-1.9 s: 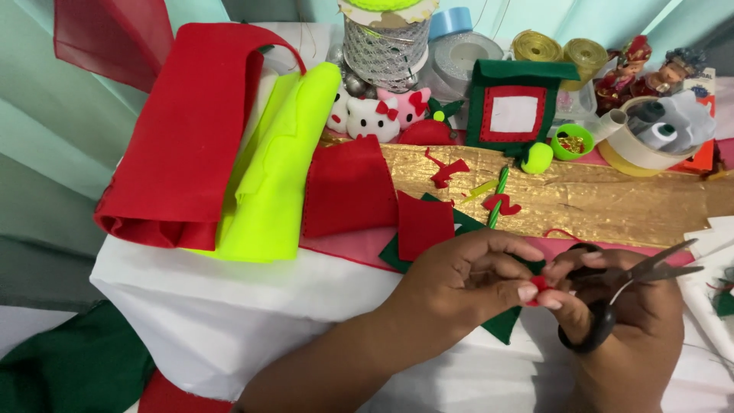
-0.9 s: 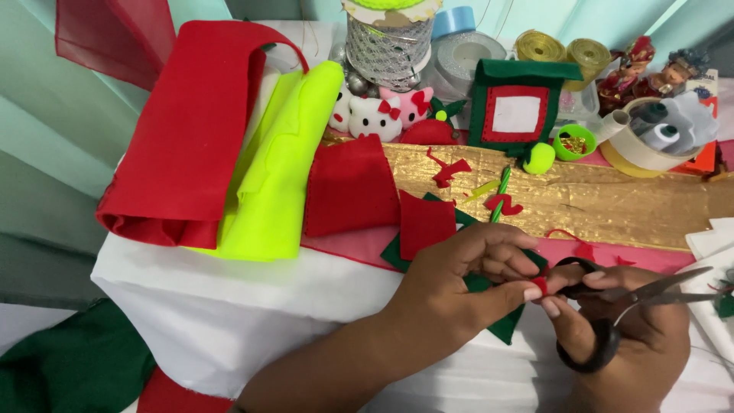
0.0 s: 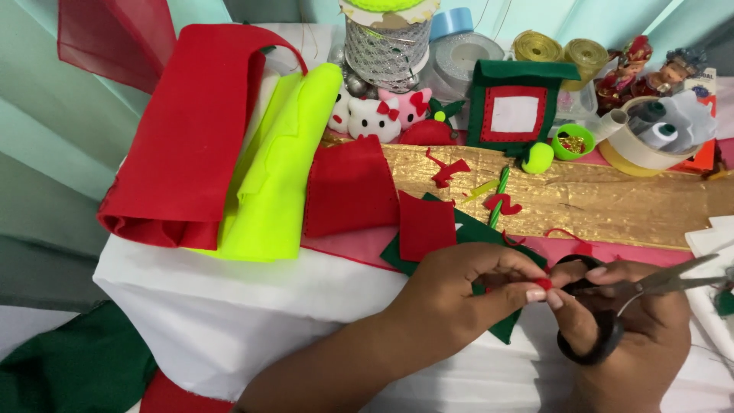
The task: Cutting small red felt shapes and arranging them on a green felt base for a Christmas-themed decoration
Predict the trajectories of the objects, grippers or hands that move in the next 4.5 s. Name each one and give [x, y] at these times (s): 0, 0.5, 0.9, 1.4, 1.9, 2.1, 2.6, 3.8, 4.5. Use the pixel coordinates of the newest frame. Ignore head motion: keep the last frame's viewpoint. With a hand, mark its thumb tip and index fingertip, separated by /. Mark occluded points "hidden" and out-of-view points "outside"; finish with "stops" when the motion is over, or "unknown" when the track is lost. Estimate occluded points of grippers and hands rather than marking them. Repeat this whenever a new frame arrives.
black-handled scissors: [628, 296] [572, 311] [554, 315] [554, 314] [553, 314] [553, 313] [549, 309] [600, 291] [569, 299]
small red felt heart: [542, 285] [539, 281] [540, 286] [542, 290] [540, 291] [538, 290] [526, 284] [519, 268] [522, 277]
left hand: [539, 288]/[548, 283] [530, 285]/[529, 282] [525, 292]/[535, 284] [526, 292]/[538, 287] [523, 292]/[535, 287] [521, 291]/[539, 287] [517, 288]/[526, 281] [514, 273]/[518, 239] [523, 282]/[528, 250]
right hand: [549, 294]/[597, 280] [521, 324]/[555, 292] [515, 345]/[544, 296] [520, 342]/[548, 295] [520, 336]/[546, 293] [520, 336]/[547, 295] [521, 331]/[547, 288] [558, 295]/[578, 259] [520, 300]/[546, 275]

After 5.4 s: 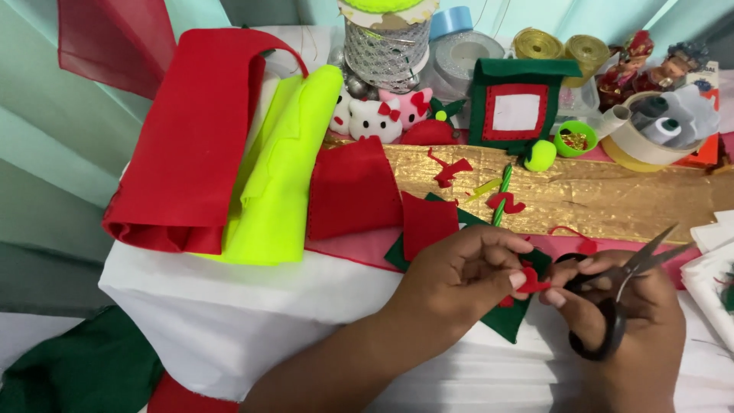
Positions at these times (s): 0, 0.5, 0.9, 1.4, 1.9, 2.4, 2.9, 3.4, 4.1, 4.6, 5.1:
black-handled scissors: [616, 287] [615, 282] [629, 277] [611, 284] [589, 296] [584, 294] [540, 302] [538, 300] [538, 301] [538, 300] [551, 296]
small red felt heart: [532, 282] [536, 287] [544, 289] [542, 279] [532, 286] [517, 256] [509, 250] [510, 249] [506, 248] [505, 250] [510, 255]
left hand: [523, 279]/[530, 252] [519, 279]/[537, 258] [531, 284]/[533, 251] [509, 261]/[516, 231] [529, 285]/[534, 244] [519, 272]/[518, 219] [514, 264]/[493, 213] [516, 263]/[494, 222] [511, 263]/[485, 213] [508, 262]/[479, 209] [515, 268]/[513, 245]
right hand: [546, 295]/[586, 272] [552, 291]/[589, 270] [565, 282]/[598, 262] [547, 292]/[584, 271] [531, 307]/[563, 284] [530, 307]/[550, 280] [513, 347]/[513, 300] [510, 339]/[515, 316] [507, 338]/[518, 308] [509, 340]/[517, 305] [520, 325]/[521, 294]

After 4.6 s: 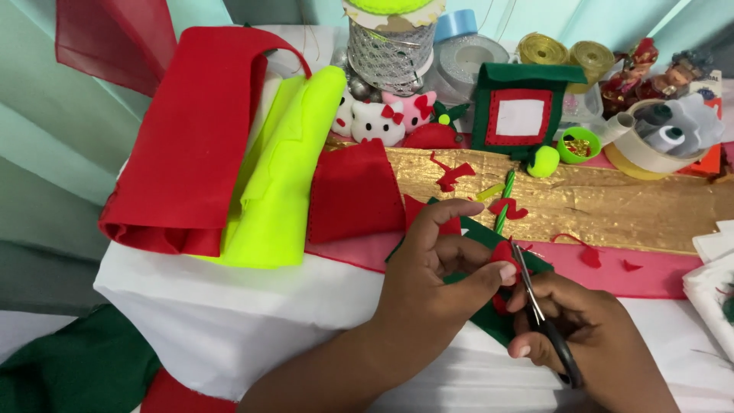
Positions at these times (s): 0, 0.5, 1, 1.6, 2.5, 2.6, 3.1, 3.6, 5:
small red felt heart: [505, 257] [509, 262] [514, 266] [518, 269] [512, 287] [512, 287] [512, 286] [511, 285] [512, 279]
left hand: [508, 269]/[478, 214] [514, 276]/[512, 252] [507, 275]/[515, 251] [513, 270]/[508, 256] [510, 271]/[502, 229] [510, 271]/[503, 229] [509, 272]/[502, 228] [508, 272]/[500, 227] [506, 270]/[480, 201]
right hand: [506, 347]/[515, 311] [518, 333]/[519, 300] [511, 328]/[514, 299] [512, 336]/[513, 302] [509, 348]/[512, 318] [505, 347]/[510, 316] [504, 345]/[511, 313] [500, 343]/[509, 313] [508, 346]/[511, 310]

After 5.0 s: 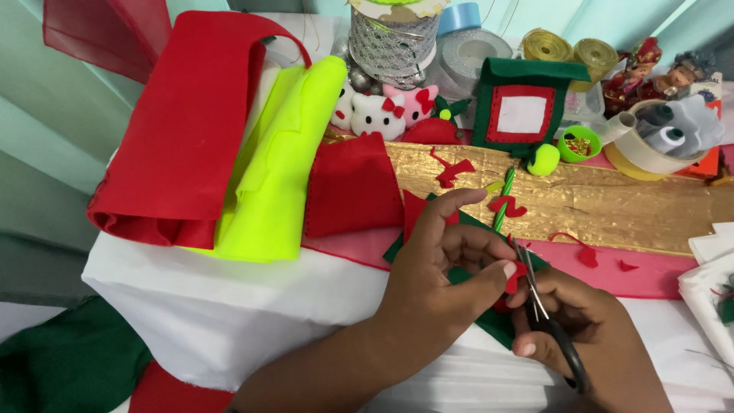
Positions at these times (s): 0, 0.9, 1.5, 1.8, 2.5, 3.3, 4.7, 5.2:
black-handled scissors: [538, 309] [595, 291] [613, 295] [603, 293] [535, 310] stops
small red felt heart: [515, 276] [528, 299] [534, 286] [533, 284] [514, 267] stops
left hand: [510, 268]/[484, 197] [523, 292]/[528, 215] [531, 288]/[532, 234] [528, 283]/[532, 237] [518, 271]/[500, 242] [507, 269]/[487, 218] [507, 266]/[481, 209] [510, 269]/[482, 209]
right hand: [507, 344]/[511, 307] [537, 305]/[561, 277] [552, 302]/[587, 281] [545, 301]/[575, 277] [500, 341]/[512, 309] [504, 348]/[513, 312] [501, 346]/[509, 311] [500, 343]/[513, 313]

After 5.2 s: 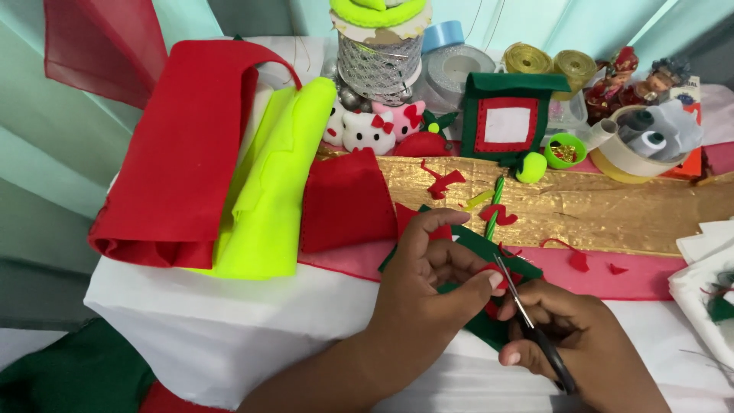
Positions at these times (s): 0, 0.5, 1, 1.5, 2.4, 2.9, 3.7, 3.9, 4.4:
black-handled scissors: [528, 320] [526, 320] [537, 308] [572, 293] [564, 280] [561, 284] [580, 287] [577, 290] [597, 292]
small red felt heart: [498, 278] [494, 278] [499, 276] [505, 281] [508, 277] [515, 277] [521, 294] [521, 295] [533, 293]
left hand: [497, 278]/[468, 220] [496, 278]/[468, 222] [497, 276]/[489, 241] [507, 293]/[527, 262] [498, 281]/[515, 259] [511, 284]/[509, 284] [508, 296]/[521, 260] [511, 299]/[521, 261] [518, 286]/[523, 291]
right hand: [495, 351]/[507, 320] [493, 352]/[505, 321] [503, 333]/[510, 303] [523, 303]/[541, 280] [516, 290]/[532, 263] [515, 293]/[531, 269] [528, 298]/[549, 274] [527, 300]/[548, 274] [538, 296]/[564, 276]

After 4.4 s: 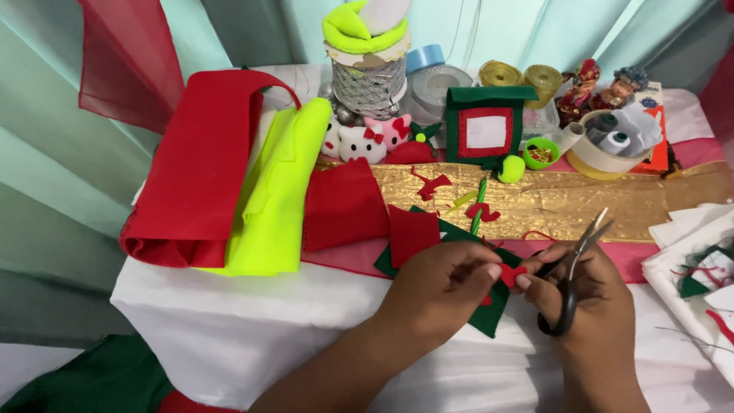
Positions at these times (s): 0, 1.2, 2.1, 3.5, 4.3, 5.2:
black-handled scissors: [569, 271] [547, 290] [507, 300] stops
small red felt heart: [512, 274] [486, 261] [479, 262] [480, 265] [473, 262] [471, 251]
left hand: [495, 266]/[502, 272] [481, 259]/[474, 251] [472, 263]/[459, 222] [476, 267]/[460, 213] [467, 262]/[467, 233] [460, 255]/[453, 218]
right hand: [518, 278]/[540, 259] [503, 305]/[516, 281] [481, 335]/[484, 303] [483, 335]/[485, 305] [484, 328]/[489, 303] [482, 329]/[486, 306]

